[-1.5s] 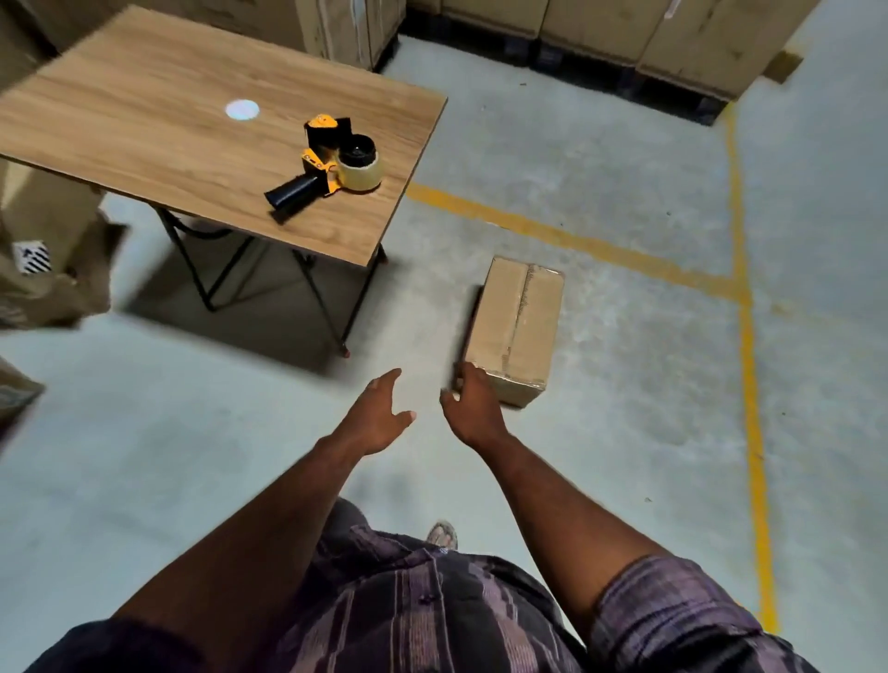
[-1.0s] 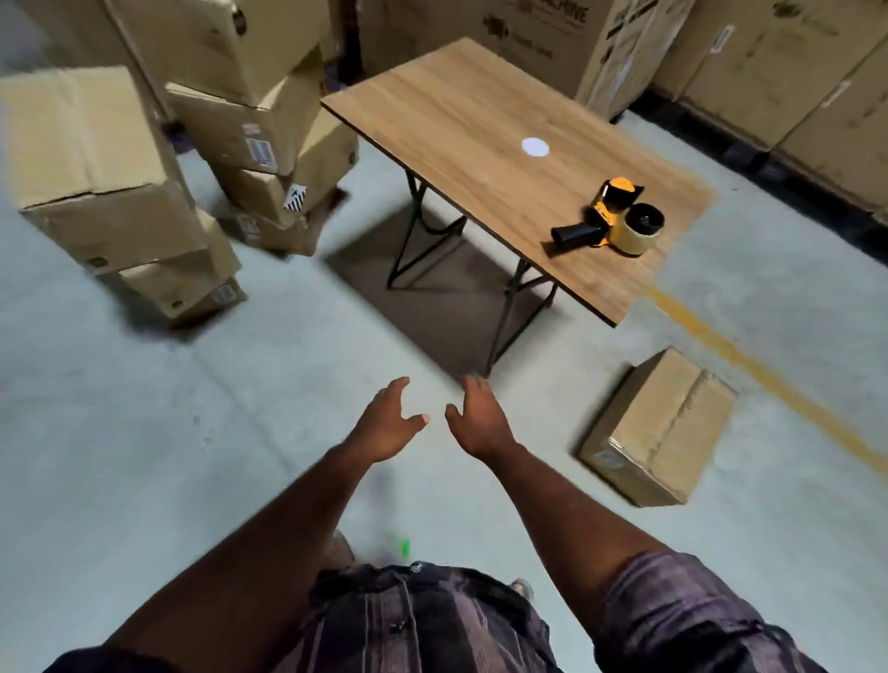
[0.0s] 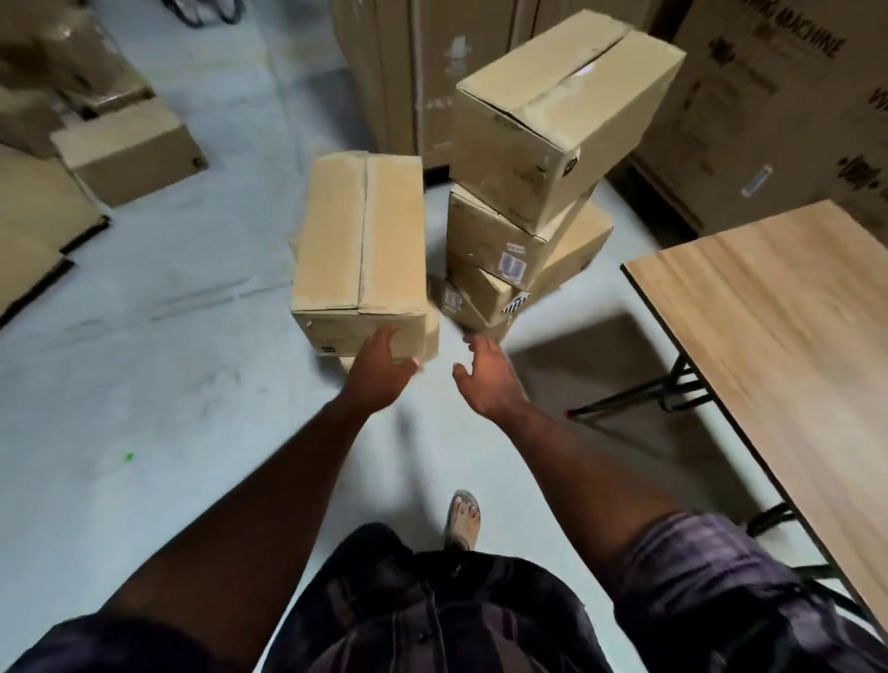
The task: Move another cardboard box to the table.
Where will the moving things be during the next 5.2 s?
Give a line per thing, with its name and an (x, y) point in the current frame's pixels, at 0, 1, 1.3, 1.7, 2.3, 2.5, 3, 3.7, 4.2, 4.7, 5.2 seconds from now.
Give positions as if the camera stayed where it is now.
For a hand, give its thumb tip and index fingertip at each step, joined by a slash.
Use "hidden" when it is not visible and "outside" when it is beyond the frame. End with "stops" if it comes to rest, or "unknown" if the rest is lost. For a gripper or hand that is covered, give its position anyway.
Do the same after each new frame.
large cardboard box: (361, 250) (367, 246) (369, 249) (377, 276) (435, 348) (465, 368) (584, 408) (732, 335) (884, 374) outside outside
left hand: (417, 364)/(395, 334) (332, 241)/(300, 223) (333, 243)/(299, 220) (340, 261)/(299, 241) (395, 334)/(351, 305) (424, 350)/(381, 315) (557, 383)/(508, 323) (819, 277)/(726, 211) outside outside outside
right hand: (458, 369)/(468, 343) (383, 231)/(418, 214) (389, 237)/(421, 216) (398, 255)/(435, 239) (470, 329)/(506, 313) (500, 353)/(545, 348) (661, 424)/(710, 435) outside outside outside outside

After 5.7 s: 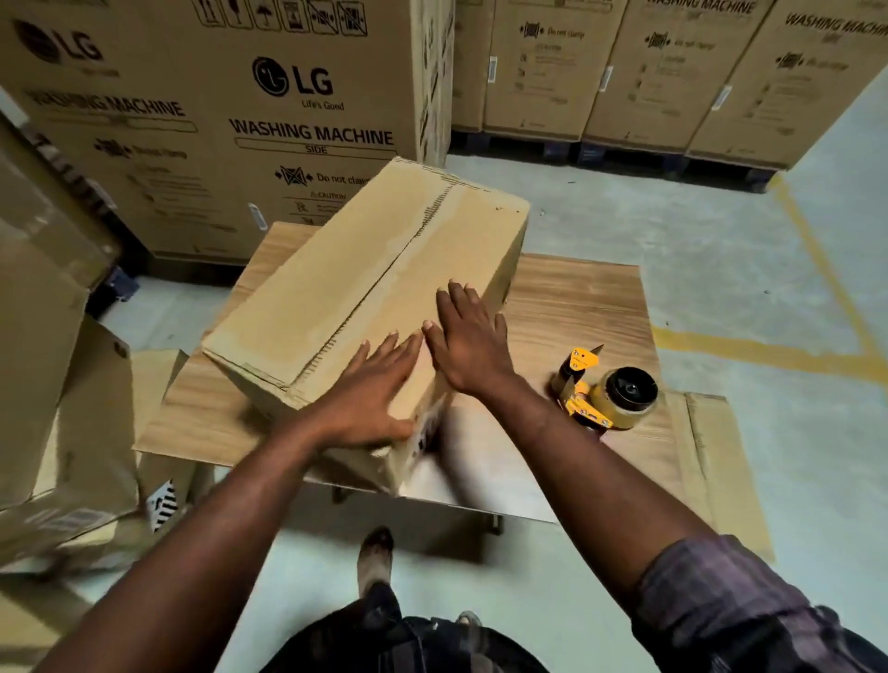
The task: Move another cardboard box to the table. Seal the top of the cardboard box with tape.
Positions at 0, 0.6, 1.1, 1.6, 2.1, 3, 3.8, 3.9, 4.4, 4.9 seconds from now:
large cardboard box: (377, 305) (361, 295) (364, 282) (369, 277) (377, 280) stops
orange and black tape dispenser: (599, 397) (599, 397) (599, 397) (599, 397) (599, 397) (595, 404) (660, 272) (632, 251) (457, 201) (307, 176)
left hand: (410, 424)/(415, 326) (326, 362)/(322, 334) (264, 296)/(269, 283) (276, 266)/(283, 261) (520, 432)/(530, 418) (577, 434)/(586, 442) (594, 255)/(621, 270) (565, 238)/(607, 259) (397, 228)/(408, 220) (229, 208)/(232, 207)
right hand: (431, 321)/(443, 291) (429, 308)/(450, 279) (432, 312)/(465, 290) (441, 326)/(471, 305) (577, 407)/(598, 388) (595, 403)/(581, 433) (668, 303)/(671, 304) (641, 289)/(649, 283) (470, 230)/(489, 220) (308, 193)/(327, 182)

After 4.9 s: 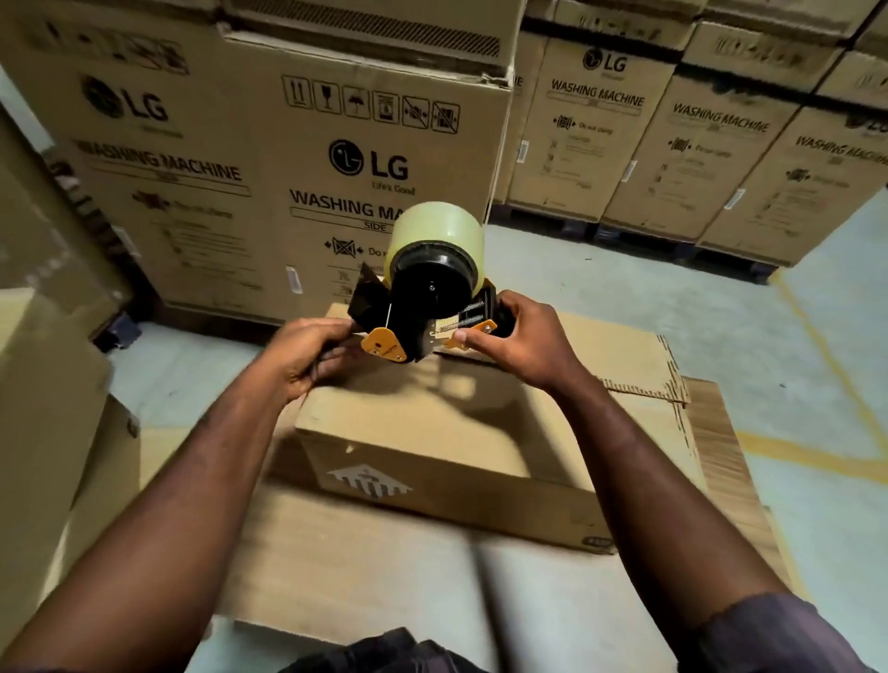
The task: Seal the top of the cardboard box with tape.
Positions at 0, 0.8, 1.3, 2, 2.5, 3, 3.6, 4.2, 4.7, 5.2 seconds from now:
orange and black tape dispenser: (427, 294) (397, 307) (397, 308) (481, 330) (540, 345) (579, 356) (688, 383) (742, 396) (752, 403) (775, 417)
left hand: (346, 331)/(356, 334) (331, 331)/(338, 341) (336, 330)/(337, 316) (371, 345)/(373, 312) (421, 380)/(415, 338) (527, 407)/(515, 362) (614, 425)/(600, 395) (647, 434)/(617, 386) (705, 455)/(642, 390) (711, 467)/(682, 395)
right hand: (456, 334)/(476, 321) (422, 331)/(446, 317) (422, 331)/(441, 325) (501, 358)/(509, 342) (570, 374)/(580, 356) (616, 386)/(625, 370) (708, 423)/(709, 406) (762, 438)/(767, 424) (771, 443)/(780, 430) (794, 459)/(808, 447)

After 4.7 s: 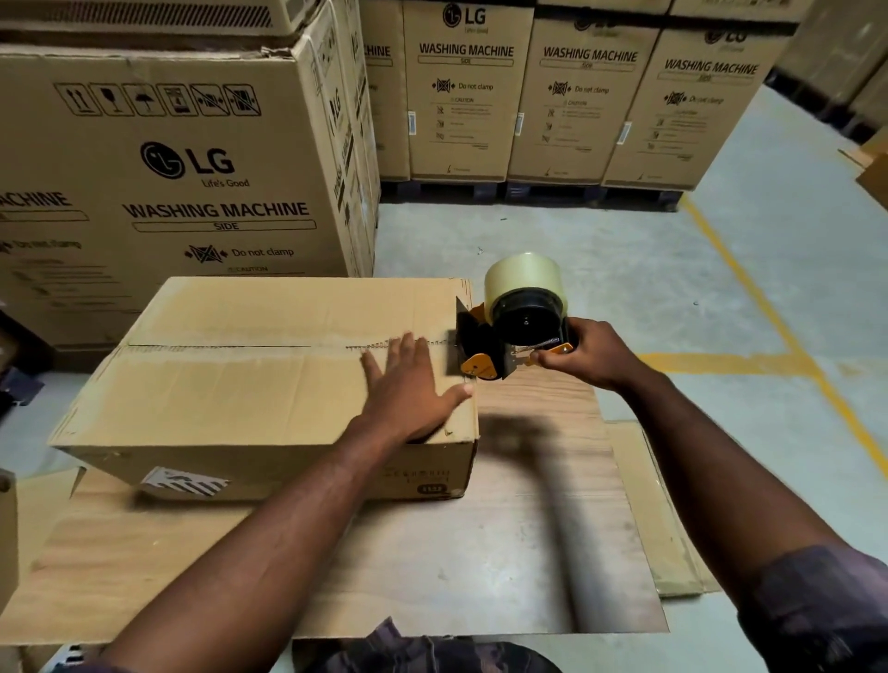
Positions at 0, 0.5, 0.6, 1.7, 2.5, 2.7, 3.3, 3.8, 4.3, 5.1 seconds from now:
orange and black tape dispenser: (516, 323) (542, 332) (549, 339) (545, 407) (543, 414) stops
left hand: (469, 382)/(422, 333) (483, 391)/(457, 330) (483, 390)/(457, 330) (482, 392)/(455, 332) (459, 365)/(455, 331) (449, 359)/(447, 323) (380, 373)/(386, 333) (281, 370)/(300, 332) (171, 361)/(186, 331) (131, 348)/(160, 356)
right hand: (535, 357)/(537, 343) (561, 368)/(566, 353) (568, 373)/(572, 360) (547, 408)/(543, 443) (473, 349)/(463, 372) (454, 333)/(454, 355) (398, 355)/(430, 328) (274, 353)/(309, 329) (186, 362)/(249, 332) (58, 387)/(137, 327)

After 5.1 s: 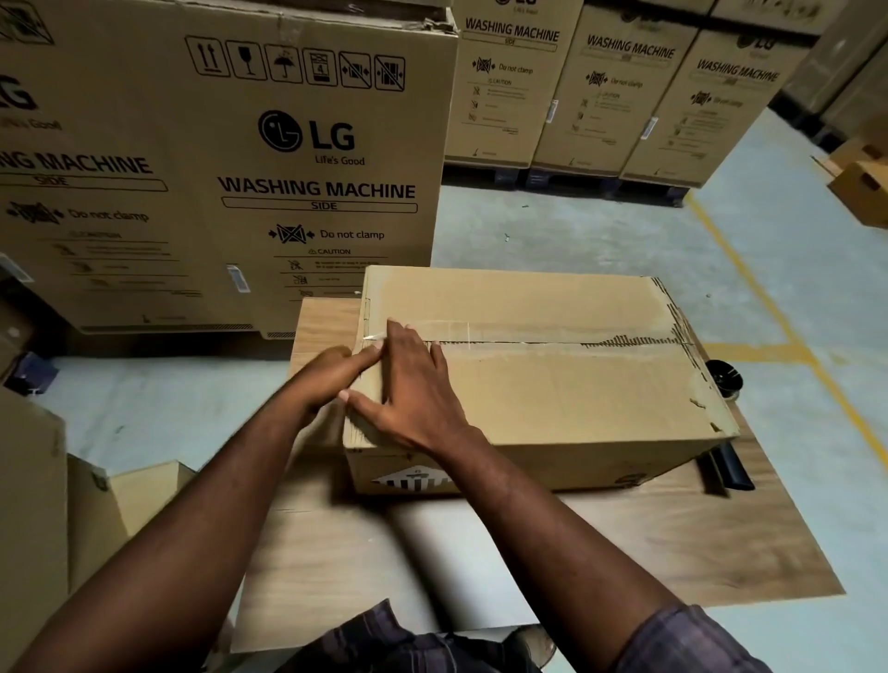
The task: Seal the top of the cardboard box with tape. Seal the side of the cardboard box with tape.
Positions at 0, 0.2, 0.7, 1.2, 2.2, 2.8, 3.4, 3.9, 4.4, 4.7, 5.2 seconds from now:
large cardboard box: (530, 375) (531, 376) (497, 349) (516, 341) (630, 358) (612, 359) stops
orange and black tape dispenser: (724, 409) (724, 409) (724, 409) (724, 409) (724, 409) (724, 409) (742, 449) (746, 464) (854, 445) outside (845, 388)
left hand: (391, 344)/(376, 350) (405, 310)/(417, 285) (363, 323)/(372, 307) (462, 399)/(449, 365) (652, 493)/(654, 441) (766, 503)/(758, 454) (743, 535)/(746, 510) (751, 536)/(750, 525) (794, 452)/(831, 468) (856, 412)/(880, 428) (775, 400)/(810, 419)
right hand: (344, 385)/(392, 321) (322, 396)/(396, 322) (326, 411)/(367, 331) (501, 463)/(472, 375) (735, 479)/(735, 431) (768, 470)/(764, 448) (758, 521)/(765, 508) (753, 470)/(741, 502) (844, 483)/(835, 479) (887, 479)/(881, 455) (878, 464)/(868, 413)

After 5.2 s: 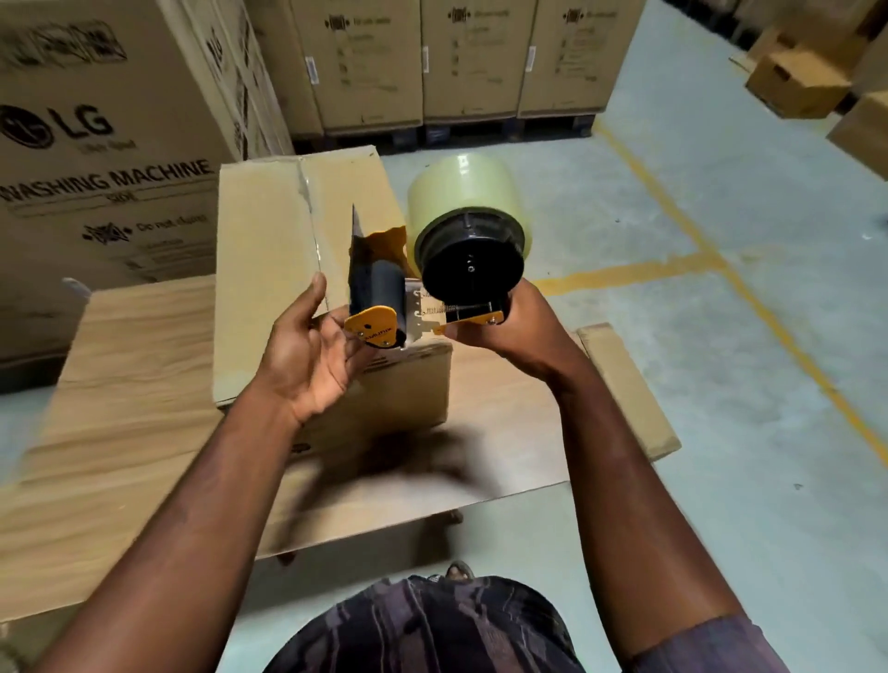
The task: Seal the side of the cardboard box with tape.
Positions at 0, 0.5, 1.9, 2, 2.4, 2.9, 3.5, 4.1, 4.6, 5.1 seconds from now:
orange and black tape dispenser: (441, 266) (305, 325) (308, 336) (308, 336) (370, 328) (415, 318) (495, 306) (515, 330) (495, 327) (494, 330)
left hand: (333, 289)/(375, 301) (200, 386)/(215, 401) (194, 369)/(186, 373) (219, 377)/(209, 366) (225, 385)/(211, 381) (360, 404)/(327, 350) (417, 384)/(397, 332) (437, 388)/(419, 329) stops
right hand: (444, 332)/(459, 285) (310, 376)/(344, 320) (315, 379)/(311, 334) (318, 378)/(318, 337) (393, 370)/(386, 333) (438, 366)/(434, 341) (506, 357)/(510, 339) (526, 382)/(538, 369) (517, 379)/(524, 372) (519, 383)/(529, 364)

